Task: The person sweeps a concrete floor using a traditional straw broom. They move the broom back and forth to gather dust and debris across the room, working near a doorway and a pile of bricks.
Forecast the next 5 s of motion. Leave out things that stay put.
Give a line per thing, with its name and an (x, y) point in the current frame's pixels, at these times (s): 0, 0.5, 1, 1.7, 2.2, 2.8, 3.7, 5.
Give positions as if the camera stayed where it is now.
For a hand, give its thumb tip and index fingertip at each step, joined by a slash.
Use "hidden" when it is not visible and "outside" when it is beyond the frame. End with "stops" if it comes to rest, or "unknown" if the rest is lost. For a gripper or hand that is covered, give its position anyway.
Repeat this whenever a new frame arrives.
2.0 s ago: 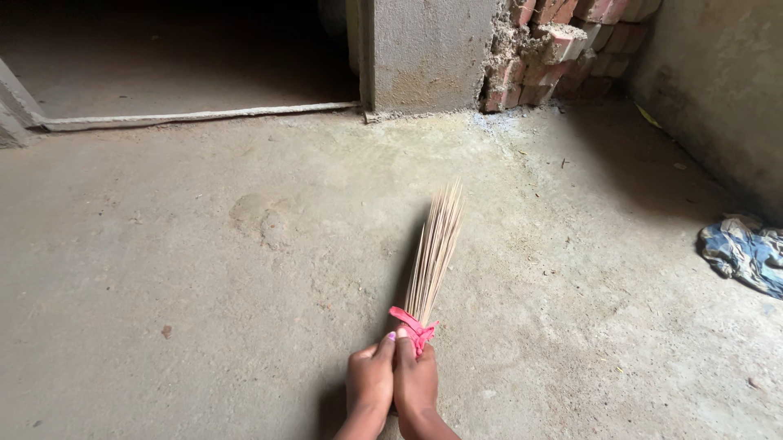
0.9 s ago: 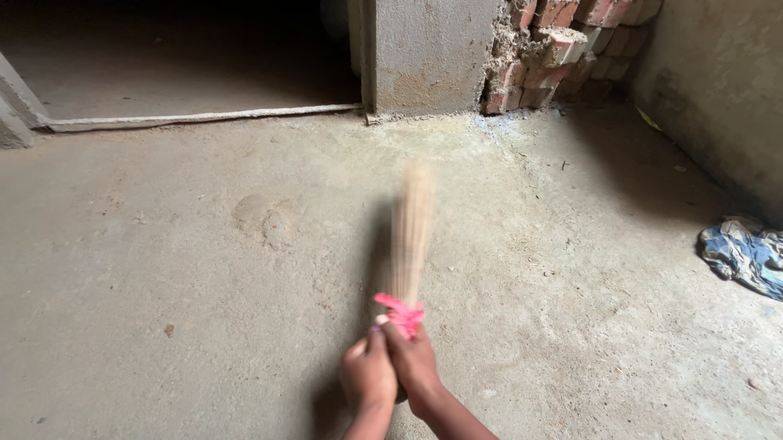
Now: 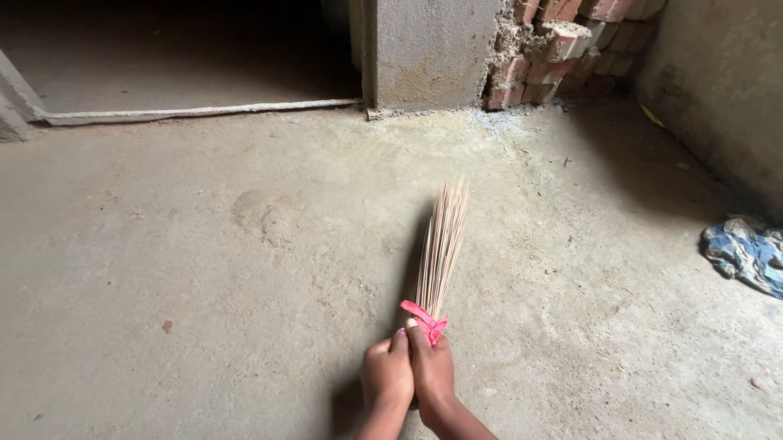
straw broom with pink tie: (432, 287) (351, 296) (433, 293) (417, 287) (421, 274) (444, 300) (409, 296) (383, 291)
left hand: (400, 330)/(406, 345) (346, 335)/(361, 355) (401, 330)/(402, 353) (391, 327)/(397, 348) (394, 325)/(403, 340) (420, 341)/(425, 361) (391, 336)/(399, 356) (374, 326)/(391, 353)
right hand: (411, 324)/(407, 334) (354, 332)/(366, 341) (413, 330)/(418, 342) (402, 327)/(401, 332) (403, 324)/(408, 322) (433, 340)/(433, 348) (402, 336)/(410, 342) (378, 328)/(413, 322)

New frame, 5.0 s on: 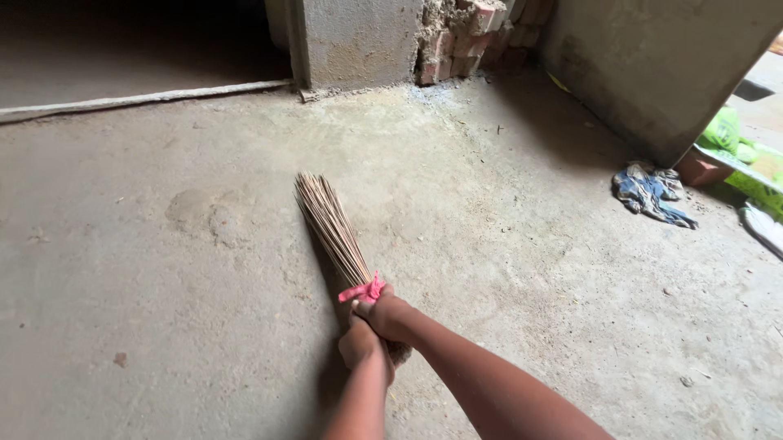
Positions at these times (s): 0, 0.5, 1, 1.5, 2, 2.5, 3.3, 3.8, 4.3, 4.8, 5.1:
straw broom with pink tie: (352, 266) (347, 274) (356, 273) (366, 279) (374, 290) (426, 290) (390, 298) (431, 286) (404, 293) (438, 295) (484, 302)
left hand: (353, 300)/(373, 322) (350, 310)/(360, 327) (343, 315)/(347, 341) (362, 325)/(381, 350) (367, 344)/(395, 370) (422, 340)/(431, 357) (394, 326)/(388, 358) (413, 331)/(411, 358) (401, 336)/(420, 355) (422, 331)/(426, 350) (461, 341)/(456, 363)
right hand: (355, 303)/(384, 290) (349, 309)/(380, 300) (363, 308)/(382, 311) (366, 308)/(378, 308) (375, 328)/(386, 339) (423, 322)/(426, 349) (408, 331)/(400, 354) (429, 327)/(421, 341) (410, 328)/(412, 348) (437, 324)/(430, 345) (476, 329)/(467, 355)

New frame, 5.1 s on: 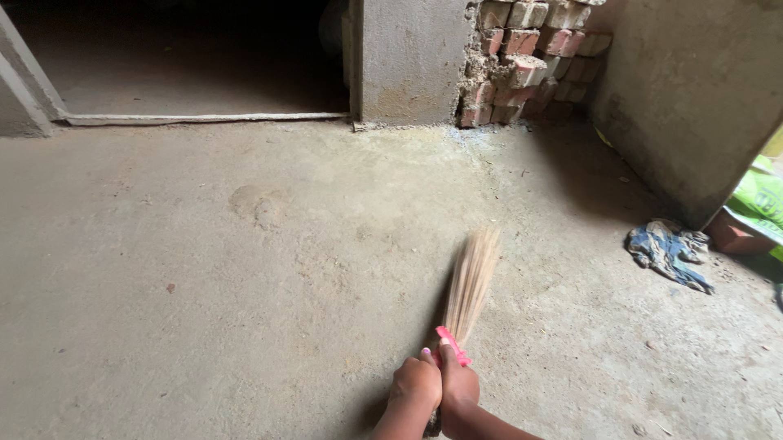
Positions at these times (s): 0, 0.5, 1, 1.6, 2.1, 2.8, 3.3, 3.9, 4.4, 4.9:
straw broom with pink tie: (459, 323) (394, 319) (433, 313) (353, 293) (393, 305) (360, 307) (482, 328) (333, 336) (427, 311) (326, 301)
left hand: (426, 349)/(421, 371) (383, 361)/(393, 387) (414, 344)/(424, 367) (333, 384)/(353, 390) (359, 339)/(373, 332) (351, 355)/(368, 377) (446, 343)/(438, 370) (331, 392)/(355, 401) (405, 349)/(408, 374) (338, 357)/(334, 356)
right hand: (445, 344)/(433, 368) (391, 352)/(398, 360) (427, 337)/(415, 355) (349, 335)/(373, 331) (348, 346)/(365, 348) (350, 344)/(354, 353) (455, 339)/(447, 353) (332, 385)/(341, 373) (410, 339)/(408, 356) (335, 344)/(342, 338)

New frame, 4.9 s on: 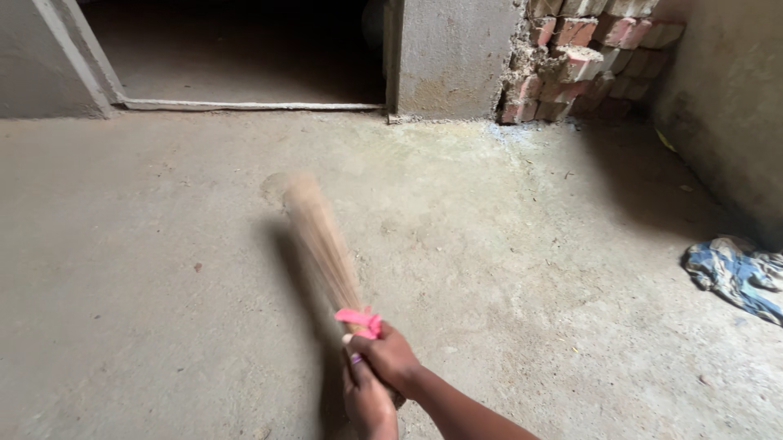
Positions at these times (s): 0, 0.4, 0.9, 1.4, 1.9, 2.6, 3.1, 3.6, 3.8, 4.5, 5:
straw broom with pink tie: (344, 295) (407, 307) (380, 294) (403, 303) (386, 287) (400, 307) (305, 314) (401, 306) (407, 297) (412, 306) (400, 294)
left hand: (351, 352)/(349, 350) (404, 350)/(395, 345) (379, 353)/(364, 346) (391, 344)/(389, 334) (359, 344)/(363, 343) (379, 345)/(382, 340) (318, 361)/(321, 354) (384, 344)/(380, 336) (378, 345)/(380, 343) (393, 344)/(391, 334) (377, 362)/(378, 358)
right hand: (349, 339)/(358, 333) (404, 336)/(401, 347) (377, 342)/(388, 332) (402, 337)/(394, 342) (360, 335)/(377, 332) (389, 339)/(389, 348) (316, 354)/(339, 343) (396, 342)/(392, 353) (384, 334)/(391, 344) (406, 341)/(406, 350) (378, 344)/(395, 348)

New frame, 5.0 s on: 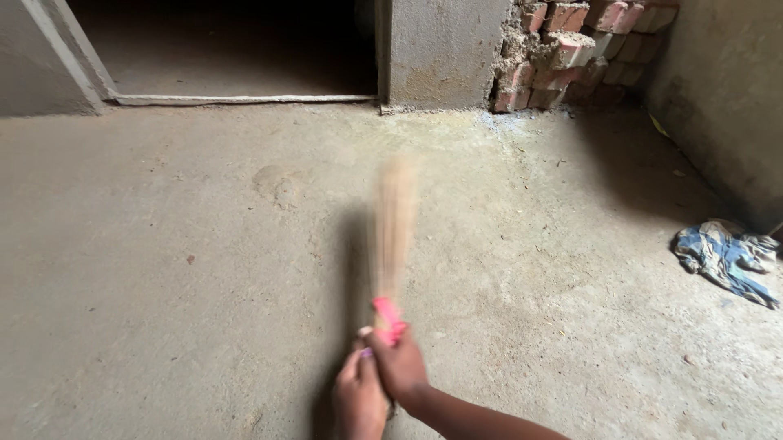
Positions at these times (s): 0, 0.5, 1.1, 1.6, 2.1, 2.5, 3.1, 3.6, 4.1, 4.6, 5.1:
straw broom with pink tie: (388, 281) (360, 314) (305, 313) (329, 350) (325, 332) (295, 337) (326, 374) (278, 370) (290, 383) (310, 396) (315, 408)
left hand: (365, 348)/(367, 345) (362, 365)/(362, 353) (299, 379)/(298, 374) (320, 395)/(316, 383) (314, 382)/(314, 369) (276, 394)/(286, 386) (309, 435)/(322, 423) outside outside outside outside
right hand: (365, 331)/(383, 335) (360, 357)/(383, 360) (296, 367)/(324, 365) (320, 401)/(343, 395) (314, 369)/(339, 374) (279, 382)/(276, 388) (324, 420)/(319, 426) (259, 436)/(289, 415) (293, 428)/outside (305, 434)/outside outside

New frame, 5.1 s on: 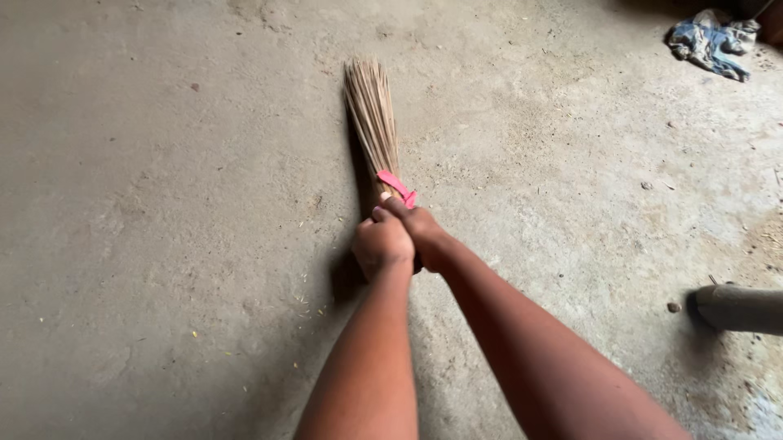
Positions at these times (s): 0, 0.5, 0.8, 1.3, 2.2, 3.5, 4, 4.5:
straw broom with pink tie: (383, 164) (385, 164) (397, 149) (421, 180) (398, 216) (479, 185) (391, 208) (472, 187)
left hand: (376, 204)/(385, 224) (376, 210)/(377, 228) (384, 211)/(389, 217) (411, 229)/(417, 249) (391, 270)/(401, 294) (446, 245)/(452, 264) (392, 261)/(401, 262) (438, 234)/(443, 239)
right hand: (385, 197)/(377, 217) (387, 206)/(381, 230) (390, 207)/(395, 212) (426, 221)/(426, 230) (411, 266)/(428, 262) (470, 237)/(480, 238) (408, 254)/(421, 254) (459, 228)/(471, 241)

